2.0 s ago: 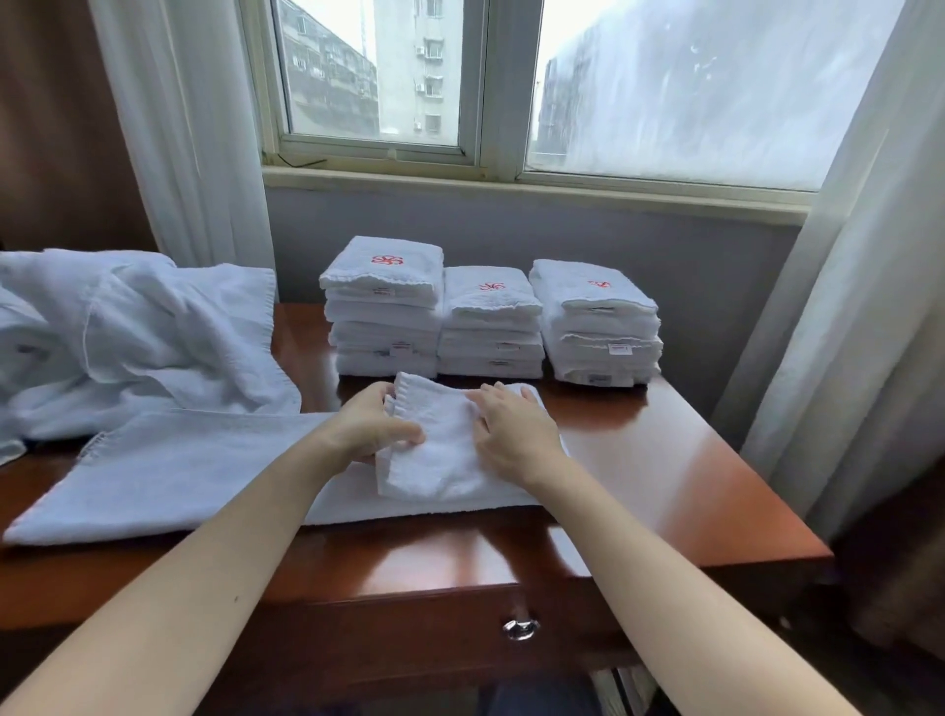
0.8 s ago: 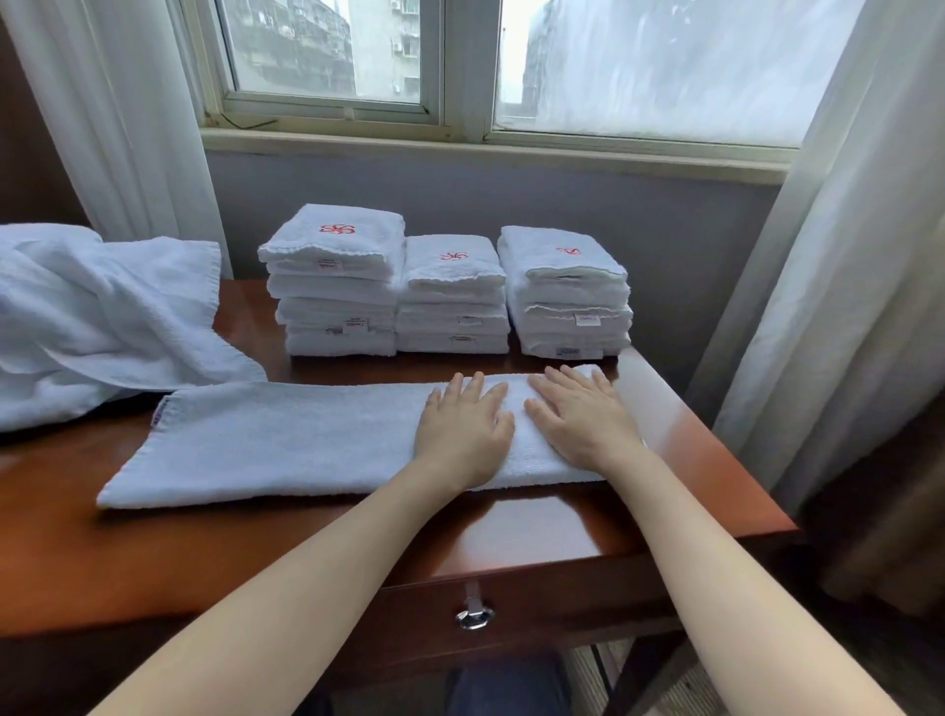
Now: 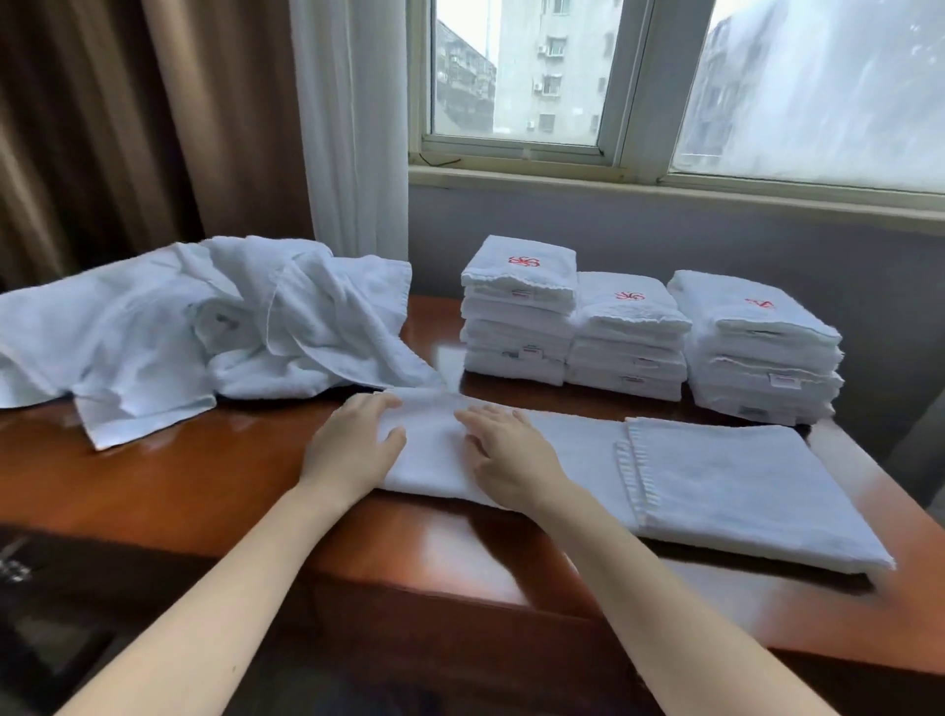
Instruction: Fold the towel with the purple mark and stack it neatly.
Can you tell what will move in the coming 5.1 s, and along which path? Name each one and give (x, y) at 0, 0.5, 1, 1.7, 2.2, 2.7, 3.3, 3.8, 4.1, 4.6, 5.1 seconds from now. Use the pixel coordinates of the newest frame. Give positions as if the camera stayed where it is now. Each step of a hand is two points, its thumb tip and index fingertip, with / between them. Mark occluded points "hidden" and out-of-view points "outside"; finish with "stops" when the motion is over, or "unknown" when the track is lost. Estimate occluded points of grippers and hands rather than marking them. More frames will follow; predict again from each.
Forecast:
white towel with red flower logo: (598, 472) (585, 473) (648, 480) (731, 487) (721, 490) (696, 490) (690, 503) (647, 492) (642, 493) (650, 499) (652, 509)
left hand: (397, 427)/(399, 397) (390, 440)/(359, 425) (491, 346)/(483, 335) (751, 369)/(766, 361) (744, 463)/(729, 432) (732, 464)/(690, 418) (709, 497)/(697, 434) (626, 455)/(620, 399) (592, 467)/(574, 419) (573, 500)/(591, 437) (582, 525)/(591, 434)
right hand: (475, 436)/(459, 422) (414, 467)/(425, 415) (494, 359)/(475, 350) (838, 437)/(829, 396) (859, 431)/(833, 388) (774, 453)/(766, 419) (732, 466)/(723, 441) (688, 504)/(686, 450) (685, 497)/(696, 450) (712, 514)/(699, 451) (723, 553)/(704, 456)

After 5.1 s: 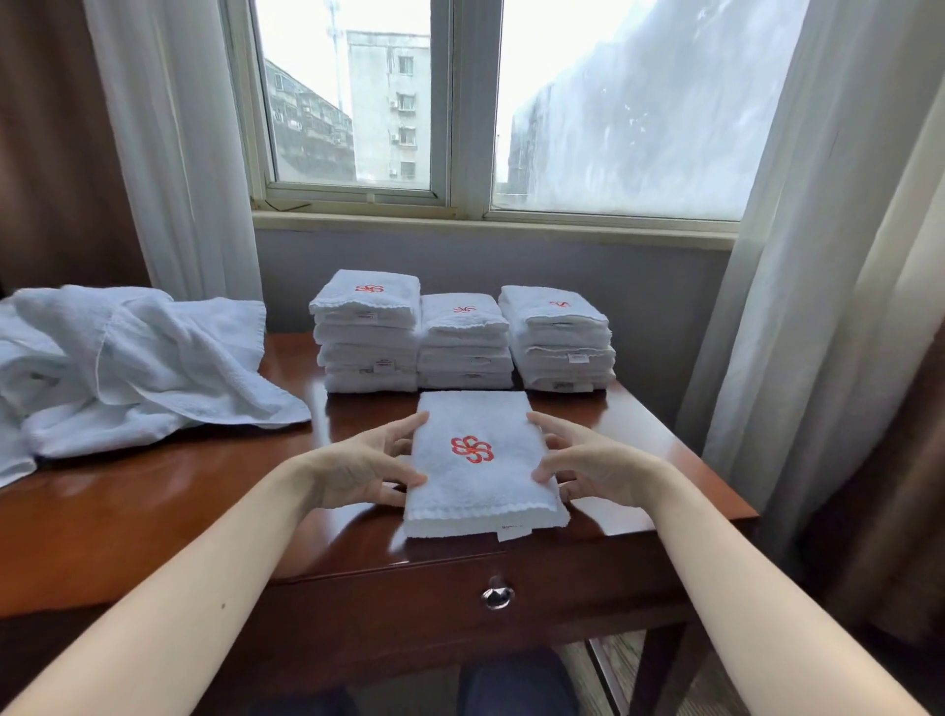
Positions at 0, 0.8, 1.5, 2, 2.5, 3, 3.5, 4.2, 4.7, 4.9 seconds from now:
white towel with red flower logo: (478, 461) (478, 321) (477, 262) (467, 291) stops
white towel with red flower logo: (192, 362) (192, 362) (192, 362) (192, 362) (192, 362) (192, 362) (193, 367) (195, 377) (300, 334) (373, 356)
left hand: (427, 487)/(434, 418) (414, 361)/(435, 280) (432, 284)/(447, 229) (431, 306)/(446, 305) (440, 310)/(435, 285) (273, 387)/(271, 364) (67, 388)/(118, 362) (140, 371)/(146, 356) (236, 289)/(237, 297) (311, 300)/(307, 313)
right hand: (532, 481)/(520, 417) (539, 374)/(529, 288) (522, 287)/(512, 240) (512, 300)/(511, 288) (485, 289)/(474, 268) (318, 356)/(288, 348) (201, 401)/(169, 388) (215, 356)/(200, 364) (317, 242)/(295, 247) (397, 248)/(380, 257)

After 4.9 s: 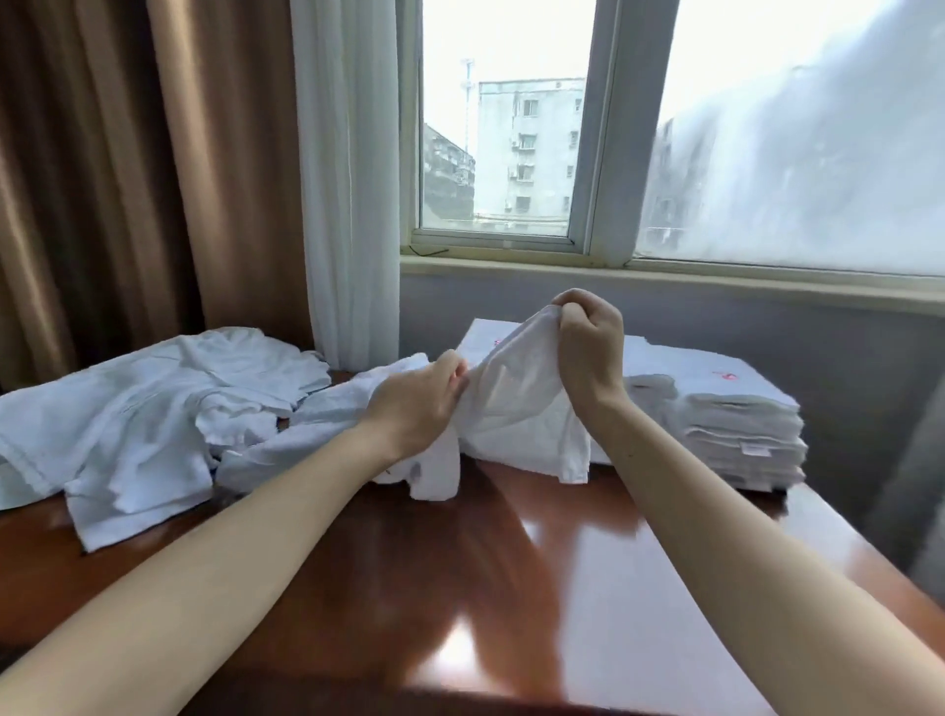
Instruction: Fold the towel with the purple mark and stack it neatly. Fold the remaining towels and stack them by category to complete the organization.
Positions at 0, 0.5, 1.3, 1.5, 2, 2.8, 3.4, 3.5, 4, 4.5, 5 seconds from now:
white towel with red flower logo: (502, 413) (564, 532) (602, 535) (609, 534) (600, 526) (645, 505) (705, 481) (677, 463) (590, 510) (569, 551) (565, 530)
left hand: (464, 369)/(456, 379) (679, 544)/(676, 547) (524, 583)/(527, 539) (543, 537)/(535, 531) (618, 427)/(594, 397) (667, 400)/(689, 393) (728, 476)/(745, 461) (680, 428)/(693, 436) (631, 454)/(624, 472) (641, 535)/(635, 483) (553, 536)/(542, 527)
right hand: (567, 324)/(546, 332) (722, 511)/(709, 536) (592, 497)/(583, 473) (609, 493)/(603, 470) (585, 464)/(594, 388) (667, 418)/(684, 361) (839, 371)/(839, 309) (850, 380)/(855, 316) (766, 470)/(781, 444) (682, 518)/(648, 480) (686, 475)/(676, 474)

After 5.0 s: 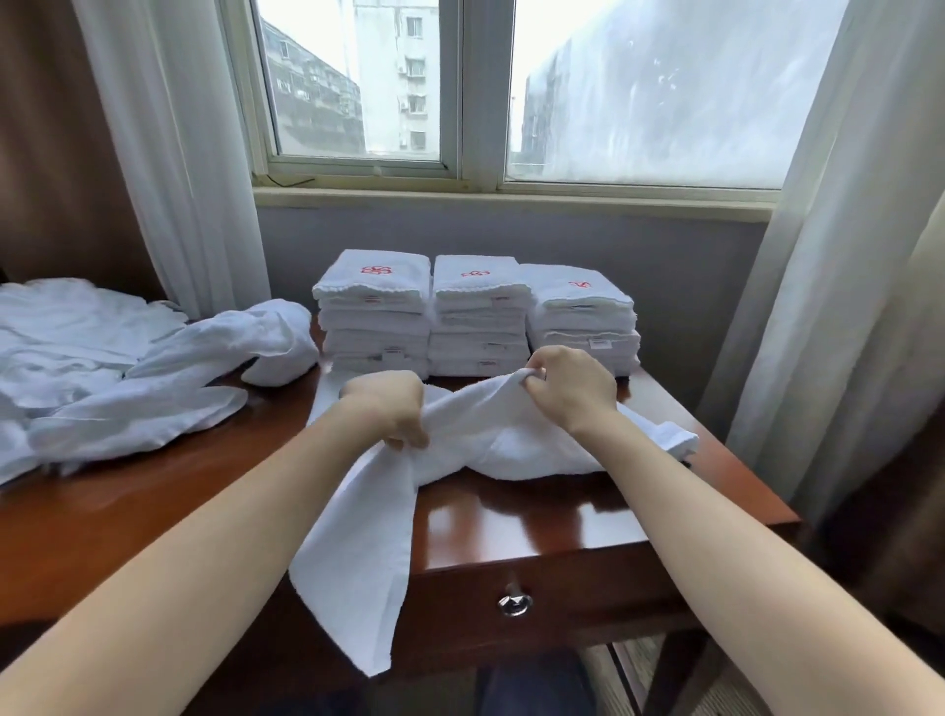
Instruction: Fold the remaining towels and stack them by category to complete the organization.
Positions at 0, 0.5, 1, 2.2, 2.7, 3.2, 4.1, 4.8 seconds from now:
white towel with red flower logo: (450, 440) (477, 378) (446, 319) (488, 513) (499, 507) (502, 500) (476, 505) (471, 499)
left hand: (420, 437)/(406, 429) (376, 268)/(391, 255) (320, 155)/(308, 81) (518, 406)/(518, 387) (492, 388)/(494, 388) (479, 365)/(482, 371) (480, 412)/(474, 411) (445, 396)/(430, 400)
right hand: (534, 367)/(529, 368) (558, 308)/(545, 259) (559, 213)/(561, 107) (561, 438)/(551, 420) (589, 398)/(574, 366) (595, 389)/(585, 386) (580, 411)/(570, 408) (601, 394)/(590, 399)

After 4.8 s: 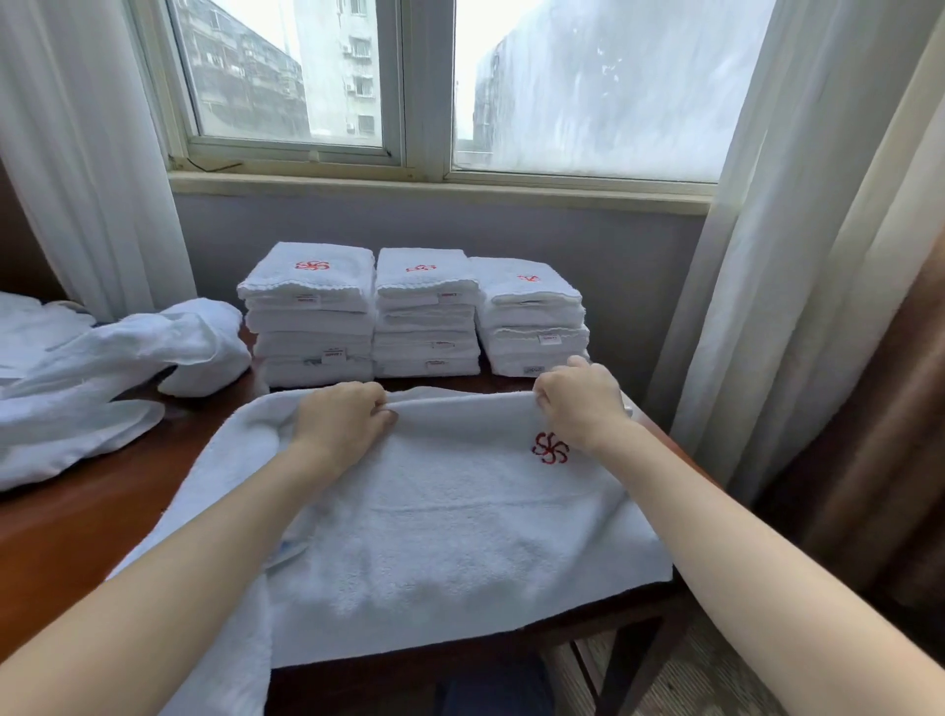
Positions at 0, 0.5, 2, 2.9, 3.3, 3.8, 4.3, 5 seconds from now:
white towel with red flower logo: (421, 509) (417, 464) (422, 458) (479, 457) (490, 456) (478, 443) (490, 452) (426, 435)
left hand: (391, 401)/(375, 406) (346, 339)/(343, 342) (517, 466)/(509, 432) (467, 401)/(469, 403) (232, 418)/(253, 408) (252, 441)/(270, 433) (351, 347)/(367, 369) (277, 357)/(235, 324)
right hand: (552, 392)/(541, 397) (547, 325)/(544, 329) (550, 448)/(544, 427) (507, 417)/(496, 392) (301, 406)/(283, 393) (316, 413)/(316, 397) (379, 368)/(361, 364) (260, 313)/(295, 349)

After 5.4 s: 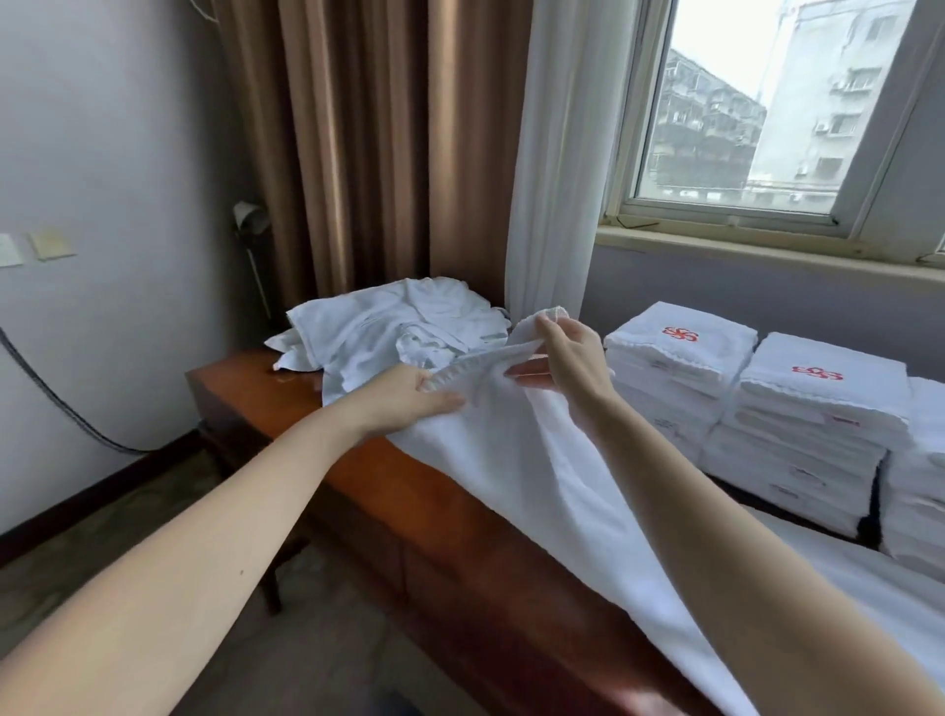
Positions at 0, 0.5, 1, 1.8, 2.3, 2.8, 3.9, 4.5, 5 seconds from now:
white towel with red flower logo: (591, 495) (559, 490) (567, 527) (652, 569) (666, 576) (651, 582) (677, 609) (667, 597) (682, 601)
left hand: (470, 396)/(433, 416) (345, 421)/(350, 399) (351, 420)/(357, 402) (464, 456)/(484, 443) (487, 485)/(480, 465) (550, 522)/(542, 488) (827, 682)/(804, 669) (826, 648)/(795, 631) (866, 663)/(824, 642)
right hand: (542, 324)/(524, 339) (442, 400)/(430, 400) (444, 458)/(436, 455) (491, 529)/(523, 502) (528, 590)/(535, 529) (669, 585)/(649, 560) outside outside outside

